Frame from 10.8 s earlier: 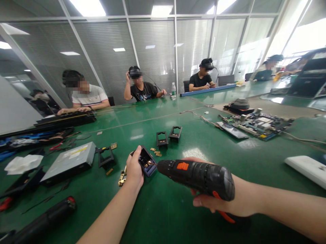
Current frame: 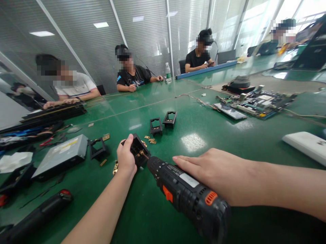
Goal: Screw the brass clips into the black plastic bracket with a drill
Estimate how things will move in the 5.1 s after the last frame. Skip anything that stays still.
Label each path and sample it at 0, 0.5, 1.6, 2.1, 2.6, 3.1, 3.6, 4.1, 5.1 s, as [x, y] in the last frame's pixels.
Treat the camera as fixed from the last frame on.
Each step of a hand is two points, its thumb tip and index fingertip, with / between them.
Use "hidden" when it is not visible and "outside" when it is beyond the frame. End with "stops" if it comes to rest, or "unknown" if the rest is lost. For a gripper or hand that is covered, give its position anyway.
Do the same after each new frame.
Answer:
black and orange cordless drill: [187, 195] [188, 191] [189, 189] [190, 187] [192, 186] [192, 187] [190, 181] [190, 168] [190, 162]
right hand: [193, 193]/[172, 164] [195, 193]/[176, 171] [196, 194]/[178, 174] [196, 195]/[177, 174] [197, 200]/[181, 178] [198, 199]/[181, 178] [194, 194]/[170, 166] [189, 188]/[167, 153] [181, 184]/[184, 177]

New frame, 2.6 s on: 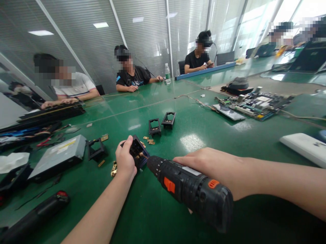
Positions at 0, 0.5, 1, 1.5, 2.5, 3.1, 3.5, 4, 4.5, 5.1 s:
black and orange cordless drill: [190, 187] [190, 188] [188, 182] [188, 170] [188, 163] [187, 169] [186, 172] [184, 175] [186, 178] [186, 178]
black plastic bracket with brass clips: [139, 152] [138, 153] [137, 153] [136, 151] [138, 152] [137, 152] [137, 152] [130, 148] stops
left hand: [131, 136]/[132, 141] [130, 136]/[132, 142] [129, 136]/[130, 142] [128, 136]/[130, 142] [130, 136]/[130, 142] [129, 136]/[131, 141] [130, 138]/[129, 142] [137, 143]/[141, 139] [164, 159]/[179, 157] [161, 160]/[179, 158]
right hand: [195, 202]/[179, 179] [196, 200]/[179, 180] [191, 196]/[168, 167] [187, 190]/[165, 154] [179, 186]/[181, 179] [176, 200]/[177, 179] [175, 206]/[174, 180] [177, 205]/[171, 180] [183, 199]/[171, 179] [184, 199]/[170, 180]

